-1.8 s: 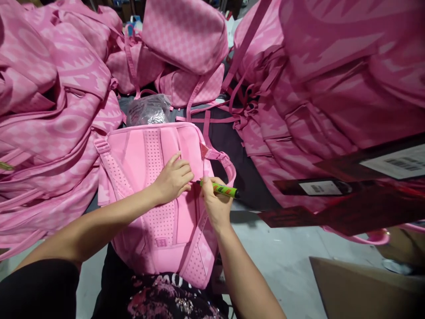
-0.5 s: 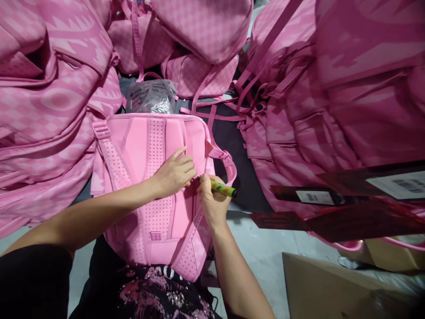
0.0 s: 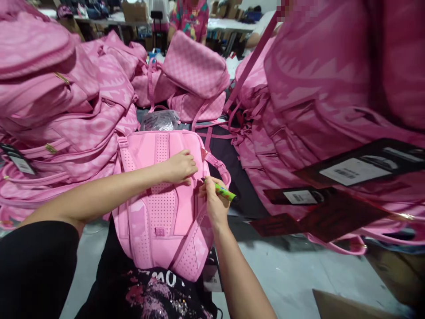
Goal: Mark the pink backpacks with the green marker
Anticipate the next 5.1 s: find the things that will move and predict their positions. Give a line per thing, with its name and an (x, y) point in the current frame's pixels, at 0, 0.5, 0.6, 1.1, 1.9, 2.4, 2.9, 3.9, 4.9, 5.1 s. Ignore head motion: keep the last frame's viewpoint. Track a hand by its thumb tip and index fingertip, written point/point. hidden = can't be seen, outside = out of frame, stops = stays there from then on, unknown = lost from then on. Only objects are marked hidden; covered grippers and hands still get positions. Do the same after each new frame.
green marker: (222, 191) (380, 267) (251, 209) (180, 218) (193, 219) (185, 178) (185, 179) (181, 191) stops
pink backpack: (163, 199) (179, 263) (182, 254) (171, 237) (173, 230) (171, 226) (174, 226) (168, 223) stops
left hand: (192, 184)/(188, 175) (207, 222)/(180, 215) (184, 203)/(174, 197) (155, 190)/(153, 186) (169, 185)/(184, 147) (171, 173)/(181, 150) stops
right hand: (209, 179)/(206, 181) (259, 215)/(234, 198) (225, 204)/(216, 189) (168, 192)/(158, 182) (182, 199)/(181, 187) (185, 186)/(187, 159) (188, 180)/(185, 162) (175, 192)/(170, 188) stops

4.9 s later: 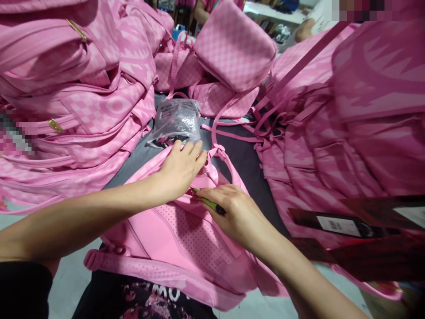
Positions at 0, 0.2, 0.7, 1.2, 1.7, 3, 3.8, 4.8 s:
green marker: (210, 203) (208, 202) (207, 203) (195, 201) (188, 203) (185, 196) (181, 188) (174, 182)
pink backpack: (186, 235) (186, 235) (190, 237) (197, 240) (197, 244) (191, 226) (188, 218) (184, 216)
left hand: (194, 173)/(207, 151) (193, 174)/(206, 151) (191, 172)/(206, 151) (169, 184)/(199, 142) (159, 178)/(193, 145) (152, 176)/(185, 147) (152, 170)/(176, 141) (151, 168)/(175, 142)
right hand: (205, 200)/(194, 199) (205, 201)/(194, 198) (204, 200)/(195, 200) (192, 203)/(185, 190) (180, 204)/(174, 190) (180, 196)/(173, 184) (174, 186)/(168, 177) (168, 182)/(162, 173)

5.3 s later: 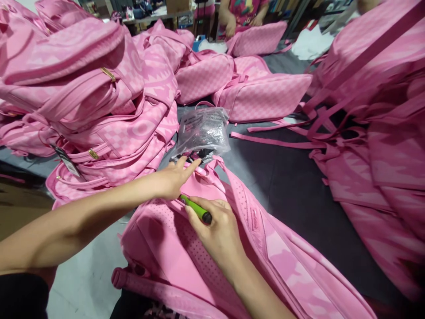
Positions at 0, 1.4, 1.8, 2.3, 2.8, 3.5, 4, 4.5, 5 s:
green marker: (197, 209) (297, 187) (248, 155) (299, 193) (272, 196) (218, 201) (194, 206) (185, 202) (184, 192)
pink backpack: (212, 253) (202, 257) (194, 223) (206, 242) (214, 254) (203, 270) (188, 261) (187, 248) (177, 234)
clear plastic bag of black tags: (203, 133) (203, 133) (205, 131) (231, 147) (235, 145) (230, 149) stops
small black tag: hidden hidden hidden hidden (259, 173) (194, 197) hidden hidden hidden
left hand: (175, 191)/(199, 160) (161, 197)/(188, 167) (161, 192)/(187, 165) (162, 189)/(184, 165) (169, 191)/(191, 161) (171, 201)/(162, 163) (171, 216)/(164, 185) (171, 214)/(166, 185) (176, 215)/(166, 181)
right hand: (191, 208)/(189, 199) (250, 174)/(233, 160) (217, 161)/(215, 155) (250, 175)/(256, 172) (261, 180)/(260, 181) (208, 201)/(196, 197) (200, 212)/(192, 214) (185, 207)/(180, 212) (177, 196)/(179, 201)

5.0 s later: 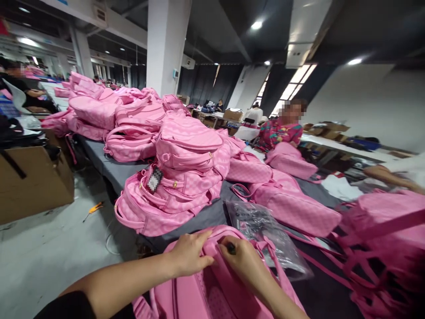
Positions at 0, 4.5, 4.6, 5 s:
green marker: (231, 248) (239, 286) (224, 308) outside
pink backpack: (212, 284) (187, 124) stops
pink backpack: (189, 140) (223, 273) (227, 284) (208, 293)
right hand: (224, 248)/(223, 254) (230, 295)/(240, 269) (226, 298)/(233, 270) outside

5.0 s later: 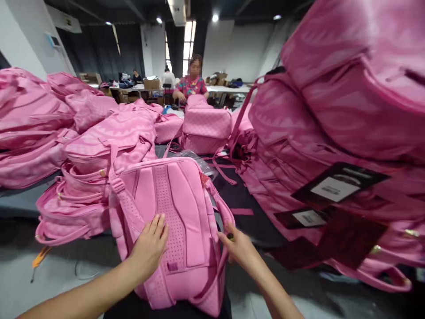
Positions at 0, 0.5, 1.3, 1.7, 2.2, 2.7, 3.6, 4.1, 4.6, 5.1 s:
green marker: (229, 235) (211, 227) (229, 208) (223, 210) (223, 210) (221, 209) (222, 207) (216, 211) (209, 216) (201, 222)
pink backpack: (169, 226) (169, 221) (173, 209) (164, 206) (166, 204) (167, 207) (174, 219) (181, 204) (170, 217) (192, 247)
left hand: (168, 234)/(170, 220) (203, 199)/(193, 192) (199, 210)/(197, 201) (201, 210)/(197, 205) (201, 210)/(197, 206) (202, 210)/(197, 206) (194, 205)/(193, 197) (200, 201)/(198, 196) (164, 192)/(168, 170) (182, 207)/(190, 170)
right hand: (216, 227)/(218, 220) (206, 227)/(212, 225) (224, 207)/(219, 201) (212, 204)/(214, 208) (211, 205)/(214, 207) stops

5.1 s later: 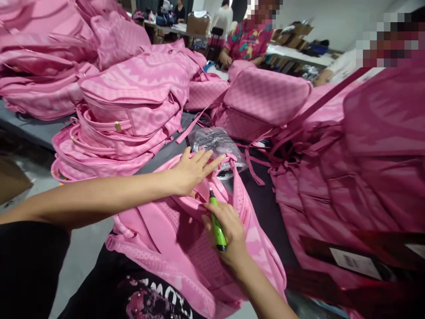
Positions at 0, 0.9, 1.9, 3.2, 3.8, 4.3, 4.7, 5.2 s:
green marker: (217, 222) (211, 186) (230, 205) (211, 202) (208, 198) (198, 193) (193, 194) (194, 199)
pink backpack: (196, 239) (195, 227) (200, 224) (189, 214) (190, 217) (196, 229) (198, 231) (201, 225)
left hand: (196, 193)/(222, 156) (191, 187)/(216, 161) (199, 183)/(218, 158) (198, 178)/(215, 158) (198, 177)/(214, 158) (177, 181)/(196, 148) (174, 178)/(197, 151) (172, 173)/(199, 153)
right hand: (206, 215)/(201, 207) (205, 192)/(210, 172) (217, 198)/(219, 184) (203, 196)/(198, 192) (202, 194)/(196, 194) (194, 192)/(188, 187) (188, 191)/(184, 184) (186, 196)/(179, 190)

